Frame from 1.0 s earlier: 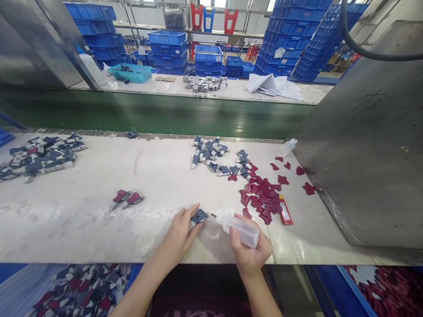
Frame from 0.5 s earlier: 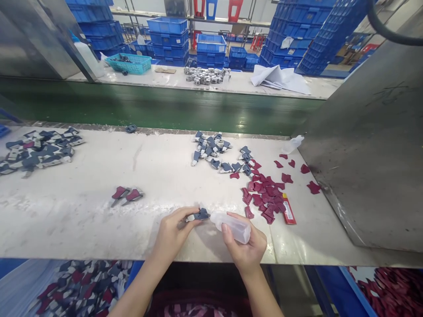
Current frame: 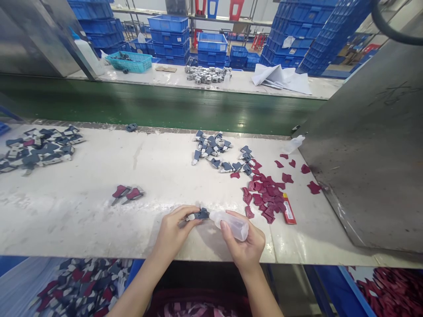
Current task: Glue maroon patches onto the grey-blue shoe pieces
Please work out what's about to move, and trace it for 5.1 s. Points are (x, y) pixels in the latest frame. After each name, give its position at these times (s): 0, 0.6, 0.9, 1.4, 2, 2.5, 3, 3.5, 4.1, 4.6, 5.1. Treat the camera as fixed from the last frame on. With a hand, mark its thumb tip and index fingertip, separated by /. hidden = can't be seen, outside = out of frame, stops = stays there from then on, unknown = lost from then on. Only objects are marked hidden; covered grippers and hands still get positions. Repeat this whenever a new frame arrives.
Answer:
translucent glue bottle: (231, 225) (233, 225) (235, 227) (244, 230) (225, 226) (223, 226) (236, 230) (240, 212) (222, 198) stops
left hand: (200, 218)/(201, 212) (199, 219)/(201, 212) (199, 218)/(201, 213) (199, 219)/(196, 205) (198, 219)/(193, 207) (198, 218)/(189, 209) (199, 219)/(189, 209) (199, 226)/(197, 208) (208, 122)/(210, 115) (216, 125)/(217, 128) (203, 214)/(198, 200)
right hand: (223, 223)/(227, 215) (225, 221)/(228, 214) (228, 222)/(230, 216) (235, 225)/(236, 218) (219, 223)/(221, 217) (218, 224)/(218, 218) (230, 224)/(230, 222) (236, 213)/(246, 211) (246, 203)/(247, 188) (269, 185)/(270, 185) (261, 197)/(264, 205)

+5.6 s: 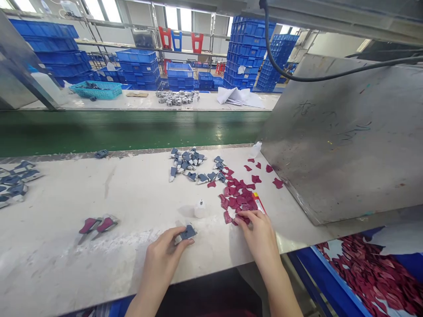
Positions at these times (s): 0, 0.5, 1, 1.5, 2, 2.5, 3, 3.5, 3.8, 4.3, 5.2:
grey-blue shoe piece: (187, 233) (197, 239) (201, 244) (203, 244) (204, 245) (207, 246) (207, 242) (206, 240) (201, 243) (202, 250) (200, 245)
maroon patch: (238, 219) (212, 245) (201, 250) (203, 252) (207, 253) (207, 252) (210, 247) (208, 246) (204, 238) (202, 246) (196, 251)
left hand: (189, 237)/(185, 232) (197, 245)/(194, 236) (201, 254)/(198, 243) (201, 258)/(200, 250) (202, 257)/(200, 248) (207, 256)/(203, 245) (204, 255)/(200, 244) (203, 254)/(201, 244) (197, 250)/(196, 236) (201, 253)/(203, 244) (198, 247)/(200, 234)
right hand: (237, 215)/(238, 215) (214, 244)/(221, 246) (206, 247)/(211, 251) (208, 252)/(210, 255) (213, 249)/(208, 236) (214, 247)/(209, 235) (212, 249)/(207, 231) (208, 241)/(206, 230) (201, 250)/(206, 222) (213, 246)/(203, 251) (205, 254)/(214, 231)

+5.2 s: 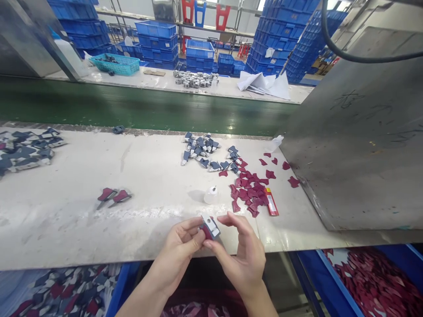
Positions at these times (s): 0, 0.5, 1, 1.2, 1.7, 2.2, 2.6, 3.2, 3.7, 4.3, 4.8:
translucent glue bottle: (211, 195) (211, 195) (211, 195) (211, 195) (211, 195) (211, 195) (211, 195) (211, 195) (220, 205) (236, 230) (222, 223)
grey-blue shoe piece: (210, 228) (207, 226) (207, 225) (205, 223) (198, 231) (183, 226) (176, 223) (147, 200) (124, 182) stops
grey-blue shoe piece: (186, 157) (186, 157) (186, 157) (186, 157) (186, 157) (186, 157) (186, 157) (186, 157) (179, 171) (187, 212) (196, 212)
maroon patch: (206, 233) hidden hidden hidden hidden (188, 230) (182, 226) (149, 200) (124, 181) stops
left hand: (208, 230)/(210, 218) (212, 232)/(214, 230) (211, 234)/(212, 229) (208, 230)/(210, 225) (197, 230)/(195, 222) (182, 228)/(179, 218) (176, 225)/(173, 216) (158, 168)/(152, 160) (175, 175)/(178, 169) (183, 206)/(191, 208) (190, 216)/(194, 211)
right hand: (214, 237)/(227, 217) (209, 234)/(221, 217) (209, 232)/(219, 216) (207, 230)/(218, 215) (205, 235)/(204, 223) (191, 233)/(193, 225) (181, 230)/(184, 213) (204, 212)/(202, 200) (210, 210)/(213, 199) (219, 223)/(232, 217) (212, 221)/(216, 211)

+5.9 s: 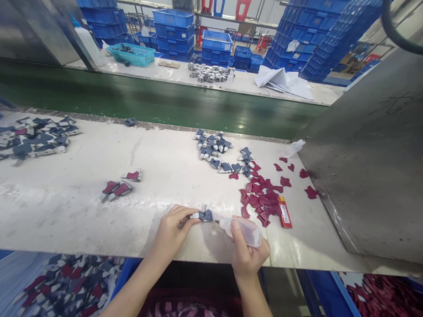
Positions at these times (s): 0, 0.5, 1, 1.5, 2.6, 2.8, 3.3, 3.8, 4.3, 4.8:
translucent glue bottle: (242, 232) (239, 225) (239, 223) (243, 228) (231, 208) (219, 196) (215, 200) stops
grey-blue shoe piece: (205, 216) (205, 216) (205, 215) (205, 215) (193, 205) (183, 200) (185, 203) (204, 225) (210, 231) (209, 233)
maroon patch: hidden hidden hidden hidden hidden hidden (245, 205) (232, 212) (210, 229) (212, 230)
left hand: (198, 218)/(201, 214) (198, 218)/(201, 213) (199, 218)/(201, 213) (198, 218)/(200, 214) (187, 209)/(185, 203) (180, 203)/(175, 198) (182, 208)/(176, 203) (200, 228)/(196, 218) (206, 235)/(204, 225) (208, 233)/(204, 224)
right hand: (234, 223)/(232, 221) (230, 219)/(230, 213) (230, 218)/(230, 213) (235, 220)/(233, 218) (221, 208)/(231, 201) (210, 198)/(218, 185) (241, 203)/(248, 196) (239, 218)/(234, 212) (221, 235)/(215, 227) (221, 237)/(215, 226)

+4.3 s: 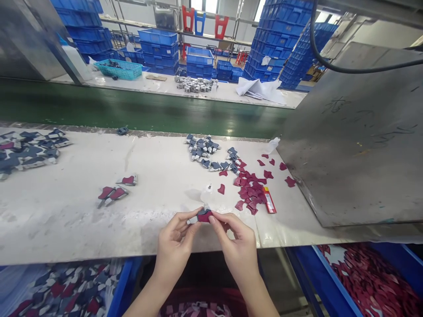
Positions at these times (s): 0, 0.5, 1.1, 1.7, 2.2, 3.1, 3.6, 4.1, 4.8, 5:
grey-blue shoe piece: (204, 214) (202, 215) (209, 223) (210, 221) (210, 221) (208, 218) (209, 227) (213, 236) (216, 241) (216, 239)
maroon patch: (204, 217) (206, 217) (211, 228) (210, 226) (211, 227) (209, 223) (211, 225) (213, 232) stops
left hand: (201, 222)/(199, 215) (203, 219)/(199, 215) (209, 228)/(209, 217) (211, 228)/(208, 217) (210, 229)/(207, 218) (211, 227)/(208, 216) (207, 226)/(207, 220) (211, 231)/(215, 233) (215, 239)/(219, 234) (216, 238)/(220, 232)
right hand: (214, 220)/(209, 215) (214, 222)/(208, 213) (217, 224)/(215, 219) (217, 222)/(213, 214) (218, 223)/(215, 213) (216, 216)/(211, 213) (214, 235)/(222, 221) (214, 238)/(216, 238) (212, 250)/(216, 236) (217, 242)/(215, 234)

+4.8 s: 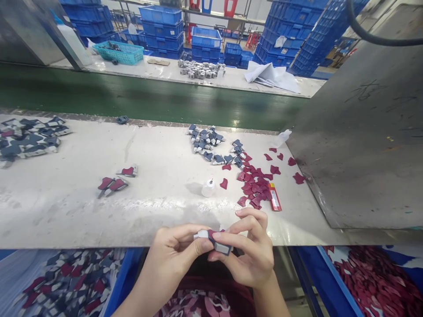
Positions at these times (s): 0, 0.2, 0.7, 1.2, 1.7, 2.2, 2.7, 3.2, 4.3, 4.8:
grey-blue shoe piece: (215, 240) (215, 238) (210, 232) (209, 227) (208, 229) (205, 227) (204, 231) (203, 226) hidden hidden
maroon patch: (214, 235) (214, 234) (212, 229) (211, 229) (211, 231) (210, 228) (207, 231) (206, 228) hidden hidden
grey-blue shoe piece: hidden hidden hidden hidden hidden hidden (271, 122) (271, 122) (271, 122) (233, 98)
left hand: (213, 238)/(219, 232) (215, 237)/(220, 230) (212, 233)/(214, 226) (212, 232)/(210, 223) (210, 232)/(208, 220) (205, 228)/(205, 223) (206, 234)/(205, 226) (204, 230)/(201, 221) unknown
right hand: (211, 249)/(215, 236) (217, 241)/(215, 234) (214, 233)/(218, 235) (220, 231)/(214, 240) (223, 229)/(215, 242) (213, 230)/(214, 243) (210, 229)/(216, 237) (216, 234)/(230, 235) (249, 121)/(259, 113) (232, 113)/(234, 112)

